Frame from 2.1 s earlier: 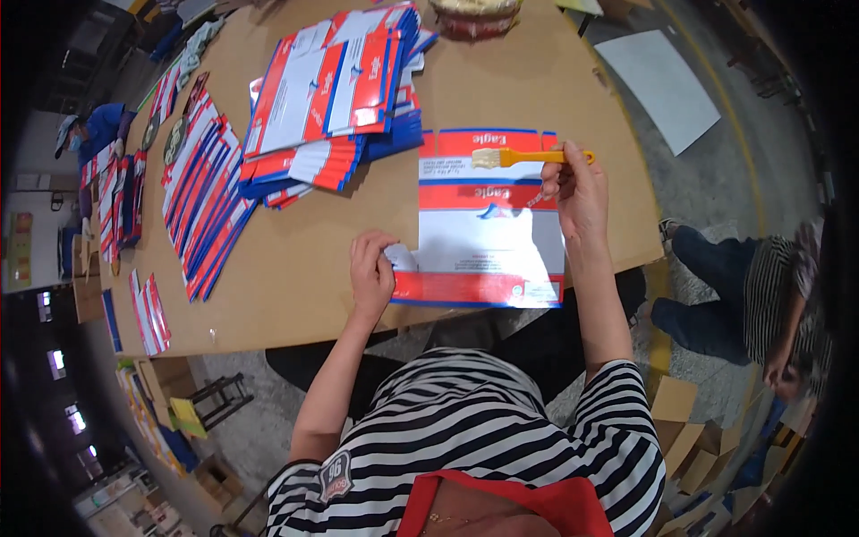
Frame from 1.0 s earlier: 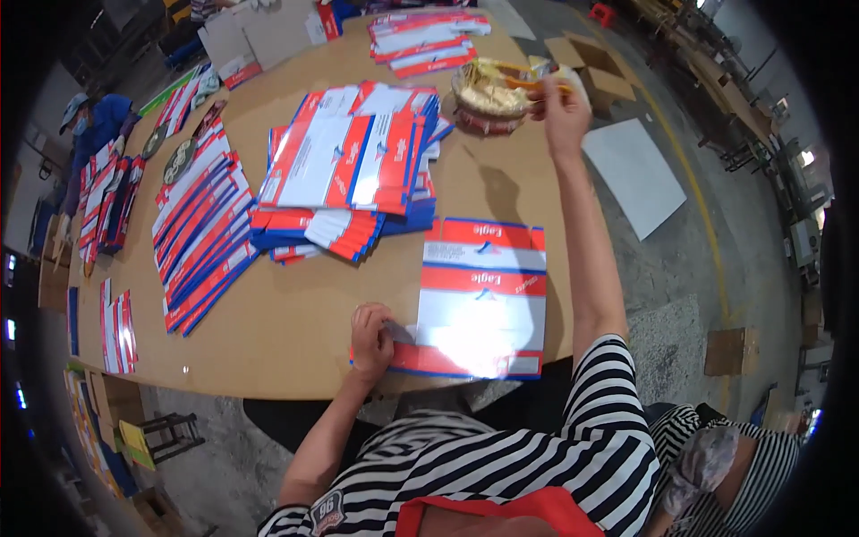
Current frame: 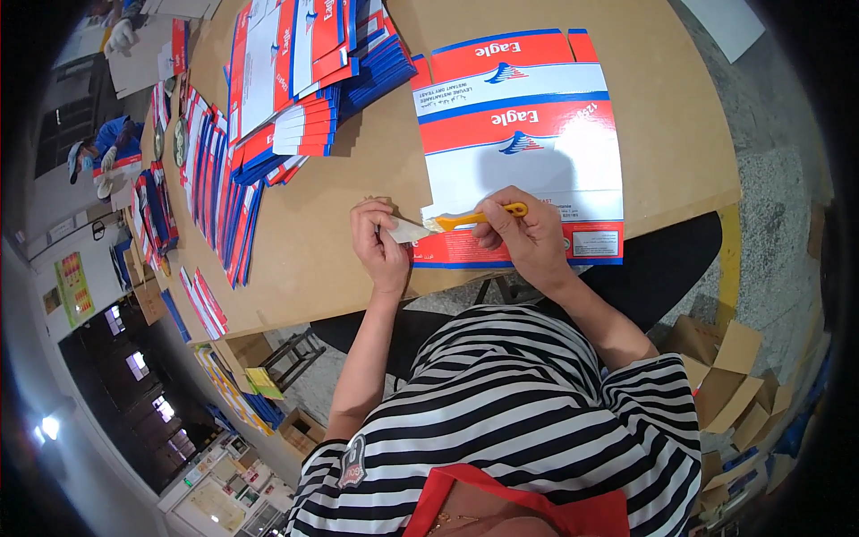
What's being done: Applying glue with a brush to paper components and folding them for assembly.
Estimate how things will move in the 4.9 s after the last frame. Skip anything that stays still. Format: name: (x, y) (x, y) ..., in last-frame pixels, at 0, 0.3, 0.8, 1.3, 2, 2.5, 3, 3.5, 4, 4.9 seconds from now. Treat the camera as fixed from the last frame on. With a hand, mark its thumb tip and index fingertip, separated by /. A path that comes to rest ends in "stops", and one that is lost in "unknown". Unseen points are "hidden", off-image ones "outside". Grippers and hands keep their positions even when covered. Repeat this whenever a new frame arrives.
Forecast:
yellow-handled glue brush: (475, 216) (480, 217) (474, 216) (479, 222) (475, 212) (466, 214) (471, 217) (534, 155) (464, 154) (263, 176)
flat red, white and blue Eagle carton: (519, 154) (520, 153) (522, 153) (523, 153) (520, 152) (520, 153) (519, 151) (507, 165) (503, 168) (343, 220)
left hand: (384, 221)/(388, 225) (384, 224)/(390, 225) (385, 224)/(391, 227) (386, 223)/(393, 225) (384, 223)/(389, 227) (384, 222)/(389, 226) (384, 221)/(389, 223) (414, 213)/(407, 197) (456, 282)/(430, 214) unknown
right hand: (489, 206)/(480, 213) (490, 207)/(484, 215) (484, 209)/(481, 216) (488, 205)/(485, 217) (485, 198)/(483, 207) (471, 201)/(470, 212) (476, 200)/(478, 212) (592, 146)/(567, 145) (518, 141)/(490, 147) (265, 162)/(288, 164)

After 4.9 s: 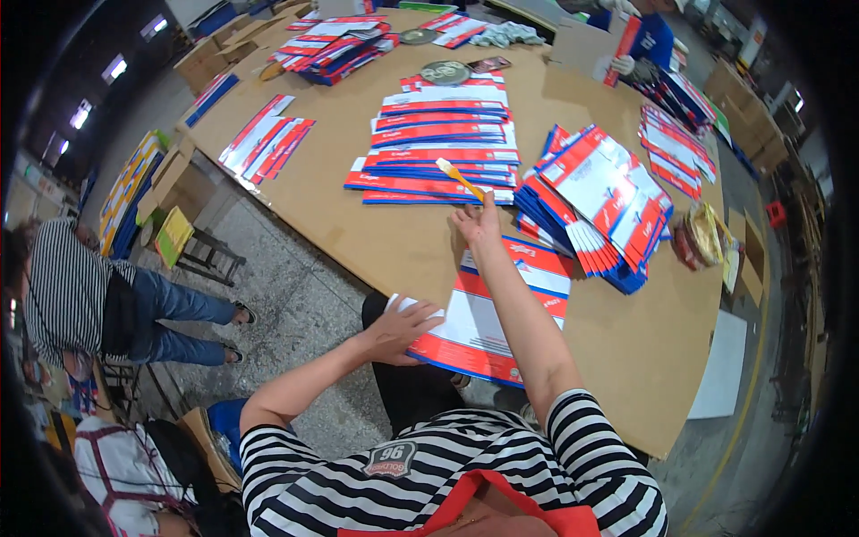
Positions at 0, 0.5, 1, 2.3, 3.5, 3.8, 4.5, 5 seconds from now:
yellow-handled glue brush: (463, 181) (462, 170) (459, 188) (646, 367) (626, 386) (619, 393) (608, 394) (616, 383)
flat red, white and blue Eagle carton: (486, 281) (421, 237) (408, 207) (419, 201) stops
flat red, white and blue Eagle carton: (607, 193) (607, 193) (607, 193) (588, 183) (613, 377) (622, 379) (609, 377) (611, 381)
flat red, white and blue Eagle carton: hidden hidden hidden hidden (575, 356) (588, 378) (588, 378) hidden
right hand: (490, 186)/(474, 199) (491, 177)/(473, 177) (490, 186)/(470, 189) (654, 382)/(649, 371) (639, 397)/(632, 383) (638, 396)/(633, 394) (632, 391)/(624, 394) (635, 394)/(623, 388)

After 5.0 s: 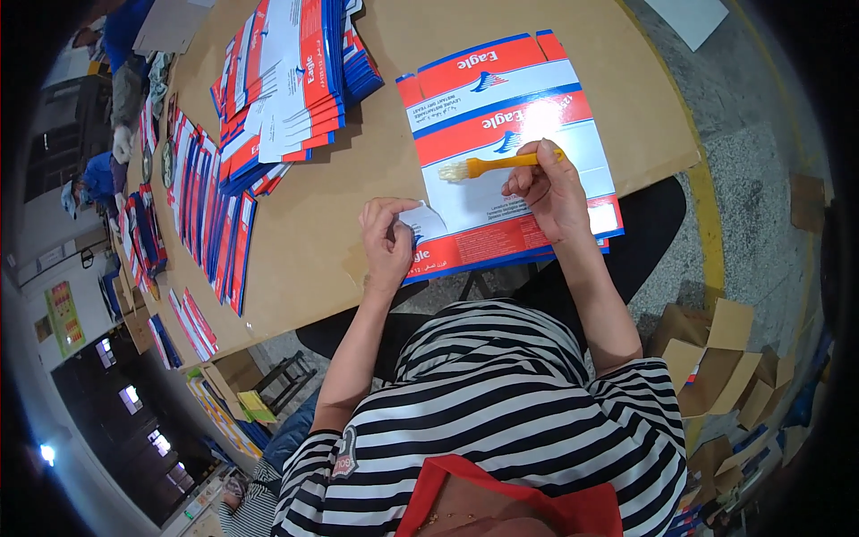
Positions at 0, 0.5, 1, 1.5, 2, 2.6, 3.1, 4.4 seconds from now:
yellow-handled glue brush: (502, 162) (489, 207) (472, 219) (477, 223) (464, 227) (475, 210) (480, 212) (470, 217)
left hand: (400, 225)/(409, 212) (394, 228)/(402, 227) stops
right hand: (547, 141)/(521, 153) (510, 186)/(494, 200) (487, 206)/(480, 219) (493, 208)/(485, 223) (484, 213)/(480, 226) (491, 192)/(486, 206) (488, 193)/(481, 211) (472, 212)/(472, 213)

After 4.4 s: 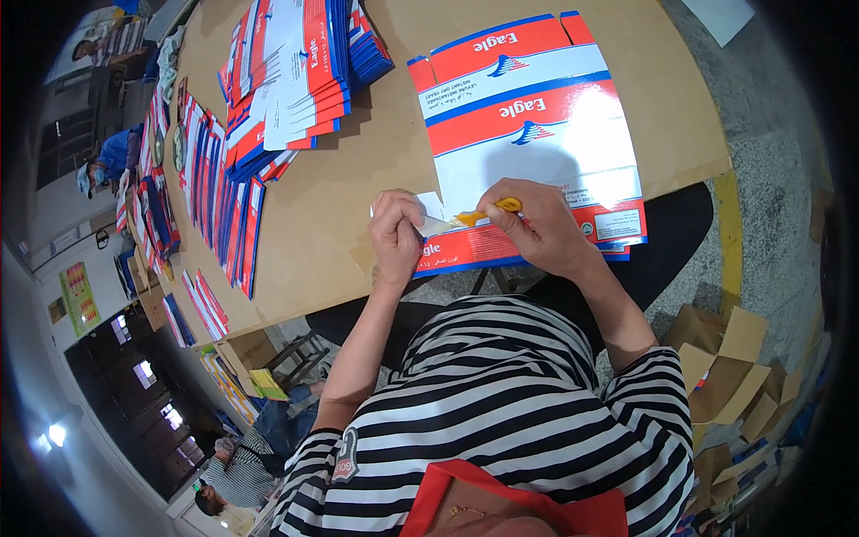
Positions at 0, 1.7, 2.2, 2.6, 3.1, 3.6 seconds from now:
yellow-handled glue brush: (483, 213) (471, 205) (478, 212) (486, 210) (486, 203) (507, 201)
right hand: (486, 209)/(486, 209) (471, 202)/(474, 200) (477, 207)/(479, 206) (493, 198)/(490, 203) (497, 193)/(494, 198) (520, 193)/(519, 197)

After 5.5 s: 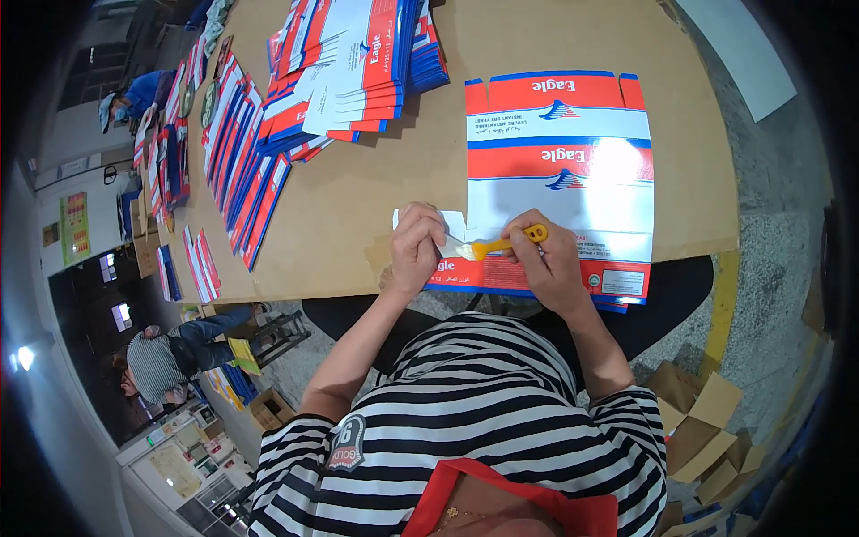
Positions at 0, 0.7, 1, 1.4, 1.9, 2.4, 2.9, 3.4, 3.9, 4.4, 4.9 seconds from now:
yellow-handled glue brush: (501, 244) (512, 239) (551, 230) (607, 182) (560, 139) (341, 179) (300, 174) (268, 169) (269, 177) (478, 182) (578, 142)
flat red, white and blue Eagle carton: (560, 187) (560, 187) (561, 189) (551, 201) (504, 224) (404, 266) (342, 278) (301, 257) (278, 191) (262, 212) (262, 212)
flat red, white and blue Eagle carton: hidden hidden hidden hidden hidden hidden (436, 225) (436, 225) (436, 225) (436, 225) (476, 197)
left hand: (431, 226)/(435, 239) (432, 224)/(434, 235) (435, 222)/(441, 226) (464, 257)/(457, 218) (436, 280)/(442, 231) (384, 291)/(376, 258) (337, 310)/(338, 290) (317, 314)/(312, 290) (277, 218)/(265, 208) (396, 272)/(368, 236) (408, 225)/(409, 198)
right hand: (513, 230)/(506, 236) (523, 227)/(518, 234) (562, 220)/(550, 226) (640, 190)/(625, 181) (608, 145)/(580, 140) (359, 151)/(340, 167) (314, 147)/(299, 167) (282, 143)/(270, 160) (277, 149)/(270, 167) (520, 150)/(482, 167) (628, 153)/(594, 142)

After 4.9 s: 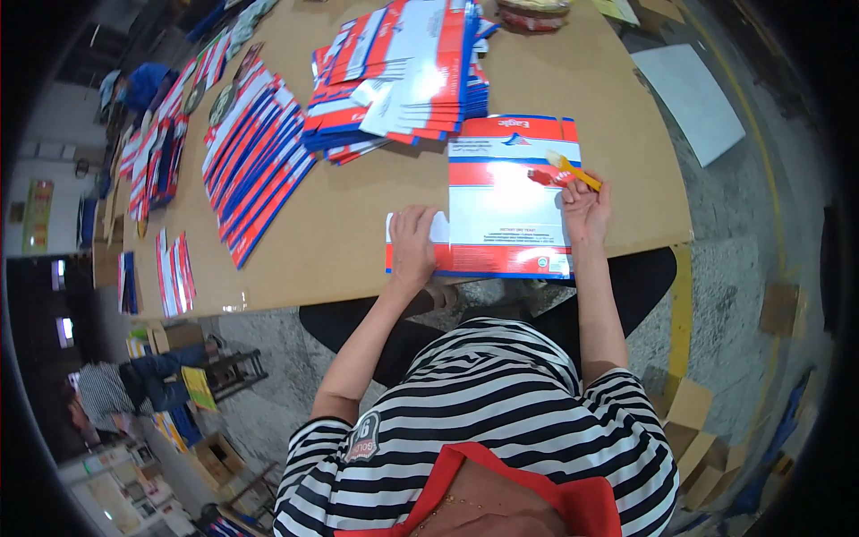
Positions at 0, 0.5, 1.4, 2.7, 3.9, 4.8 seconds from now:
yellow-handled glue brush: (574, 170) (510, 207) outside outside (592, 10) (483, 222)
left hand: (428, 234)/(436, 208) (413, 234)/(424, 213) (425, 243)/(436, 218) (432, 241)/(441, 214) (418, 242)/(430, 217) (402, 238)/(407, 235)
right hand: (611, 178)/(587, 170) (534, 201)/(518, 203) outside outside (627, 7)/(612, 6) (495, 211)/(482, 216)

